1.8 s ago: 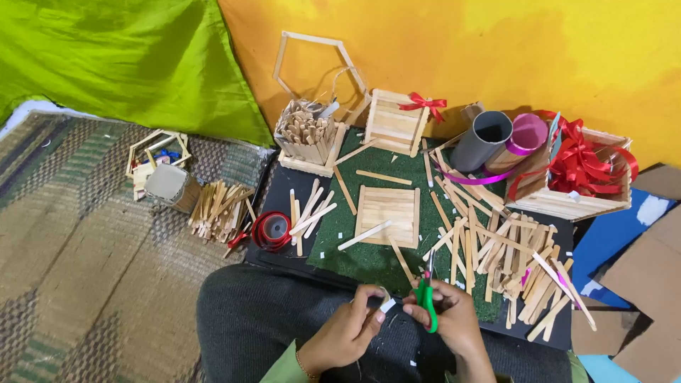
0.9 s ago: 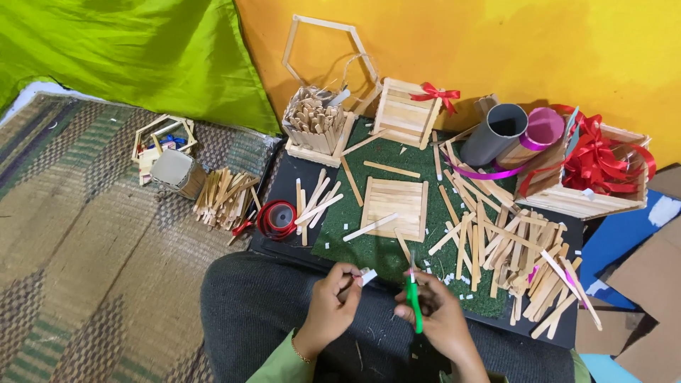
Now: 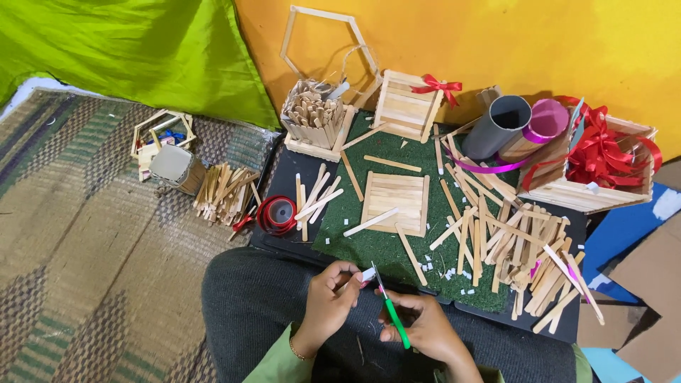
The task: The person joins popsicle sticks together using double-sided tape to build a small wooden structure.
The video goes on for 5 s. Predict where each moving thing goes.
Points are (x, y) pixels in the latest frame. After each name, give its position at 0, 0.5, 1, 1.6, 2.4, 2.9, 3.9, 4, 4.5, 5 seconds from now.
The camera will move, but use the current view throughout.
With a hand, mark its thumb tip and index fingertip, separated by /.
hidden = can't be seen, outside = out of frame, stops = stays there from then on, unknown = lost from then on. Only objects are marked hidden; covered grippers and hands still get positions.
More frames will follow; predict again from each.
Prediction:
green-handled scissors: (388, 303) (386, 303) (386, 302) (384, 301) (388, 302) (442, 278) (395, 314) (395, 315) (411, 305) (416, 286)
white double-sided tape roll: (353, 281) (353, 283) (353, 283) (349, 282) (345, 278) (322, 272) (352, 270) (352, 269) (324, 263) (345, 272)
left hand: (359, 280)/(360, 275) (360, 283)/(362, 279) (360, 281)/(361, 277) (355, 281)/(357, 275) (354, 279)/(356, 276) (319, 277)/(327, 263) (371, 301)/(352, 254) (374, 297)/(352, 254) (368, 283)/(353, 271) (389, 303)/(363, 305)
right hand: (379, 341)/(376, 295) (377, 339)/(376, 297) (378, 335)/(375, 304) (382, 328)/(374, 303) (409, 316)/(378, 307) (456, 287)/(436, 262) (436, 327)/(378, 323) (435, 326)/(377, 323) (408, 339)/(392, 317) (397, 309)/(398, 284)

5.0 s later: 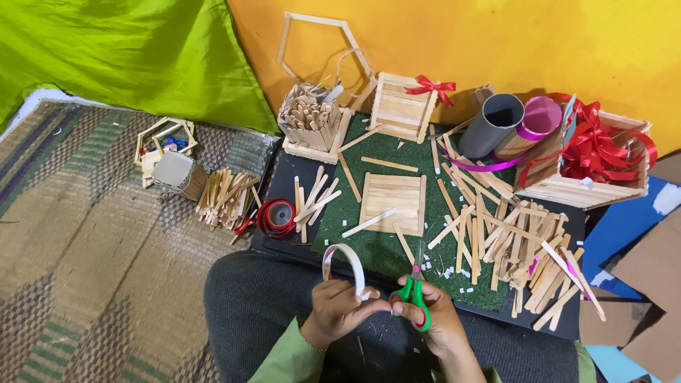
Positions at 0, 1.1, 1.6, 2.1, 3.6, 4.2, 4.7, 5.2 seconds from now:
green-handled scissors: (415, 285) (427, 278) (430, 283) (448, 305) (450, 308) (459, 284) (436, 280) (434, 289)
white double-sided tape roll: (343, 271) (352, 269) (327, 265) (366, 296) (373, 302) (328, 273) (332, 264) (372, 285)
wooden popsicle stick: (406, 249) (394, 251) (374, 280) (414, 287) (415, 290) (387, 276) (396, 267) (402, 261)
left hand: (387, 301)/(360, 303) (378, 280)/(350, 260) (358, 271)/(322, 259) (401, 309)/(364, 296) (401, 317)/(377, 311) (354, 276)/(327, 263) (337, 262)/(334, 259) (372, 291)/(372, 287)
right hand: (396, 308)/(397, 283) (407, 283)/(432, 250) (402, 288)/(419, 260) (412, 311)/(429, 294) (410, 313)/(429, 298) (424, 284)/(445, 269) (424, 287)/(441, 269) (409, 302)/(422, 277)

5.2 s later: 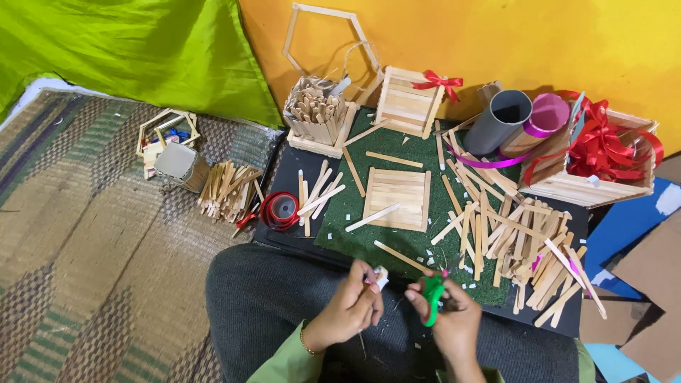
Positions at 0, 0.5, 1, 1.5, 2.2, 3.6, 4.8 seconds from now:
green-handled scissors: (436, 287) (431, 294) (389, 308) (388, 309) (388, 308) (389, 310) (450, 293)
white double-sided tape roll: (375, 282) (385, 289) (364, 287) (363, 288) (362, 288) (358, 285) (345, 237)
left hand: (374, 288)/(374, 283) (387, 300)/(386, 294) (362, 277)/(364, 278) (364, 282)/(361, 283) (366, 285)/(361, 286) (366, 286)/(358, 286) (358, 251)/(356, 248)
right hand: (411, 299)/(424, 274) (403, 303)/(419, 281) (376, 344)/(383, 300) (377, 340)/(381, 309) (378, 338)/(379, 315) (384, 332)/(377, 318) (439, 312)/(439, 285)

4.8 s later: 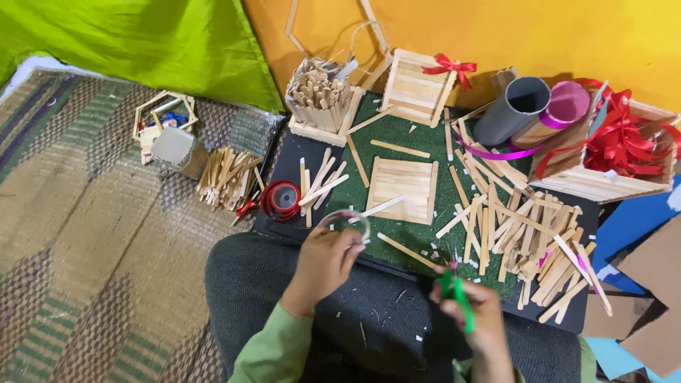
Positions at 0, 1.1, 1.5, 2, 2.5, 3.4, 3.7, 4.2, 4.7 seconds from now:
green-handled scissors: (452, 287) (396, 285) (404, 280) (440, 288) (485, 275) (482, 284) (479, 283) (470, 284) (468, 283)
wooden popsicle stick: (408, 251) (408, 251) (408, 251) (408, 251) (414, 253) (433, 274) stops
left hand: (360, 243)/(357, 241) (376, 262)/(383, 258) (377, 260)/(384, 254) (404, 286)/(406, 283) (410, 258)/(416, 245) (424, 280)/(427, 272) (425, 282)/(428, 277) stops
right hand: (441, 306)/(442, 279) (401, 301)/(403, 267) (401, 296)/(413, 265) (414, 297)/(426, 272) (453, 279)/(469, 265) (456, 286)/(474, 271) (453, 287)/(472, 270) (453, 283)/(472, 269) (455, 279)/(489, 259)

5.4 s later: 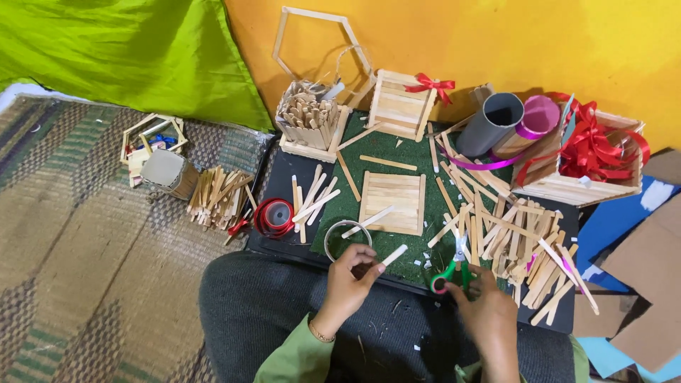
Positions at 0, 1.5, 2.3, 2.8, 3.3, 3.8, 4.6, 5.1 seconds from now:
green-handled scissors: (456, 266) (447, 250) stops
wooden popsicle stick: (386, 261) (338, 236) (344, 236) stops
wooden popsicle stick: (367, 221) (413, 245) (385, 264) (385, 264) (387, 264) (387, 266) (400, 259) (403, 261)
left hand: (382, 269)/(376, 256) (337, 245)/(329, 226) (394, 288)/(395, 285) (393, 287)/(393, 288) (393, 287)/(393, 287) (394, 289)/(393, 287) (388, 281)/(391, 277) (388, 280)/(391, 277)
right hand: (450, 287)/(475, 269) (425, 279)/(423, 265) (404, 301)/(406, 291) (404, 305)/(404, 293) (403, 305)/(404, 293) (403, 306)/(406, 298) (428, 277)/(429, 264) (425, 273)/(442, 253)

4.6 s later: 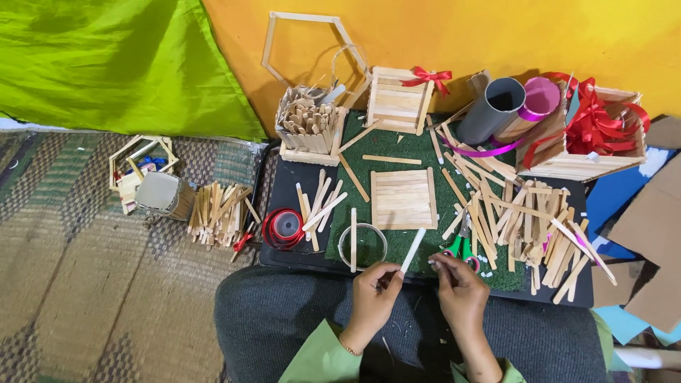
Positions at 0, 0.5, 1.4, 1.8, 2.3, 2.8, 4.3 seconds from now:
wooden popsicle stick: (411, 254) (414, 256) (414, 255) (415, 256) (423, 274) (409, 280) (401, 274)
left hand: (401, 278)/(404, 273) (401, 277)/(404, 274) (401, 277)/(404, 274) (401, 279)/(404, 275) (403, 288)/(407, 284) (395, 283)/(396, 275) (386, 274)/(384, 267)
right hand: (439, 269)/(438, 256) (435, 265)/(450, 243) (444, 265)/(454, 236) (448, 262)/(466, 234) (446, 271)/(448, 257) (438, 286)/(442, 275) (442, 281)/(438, 267)

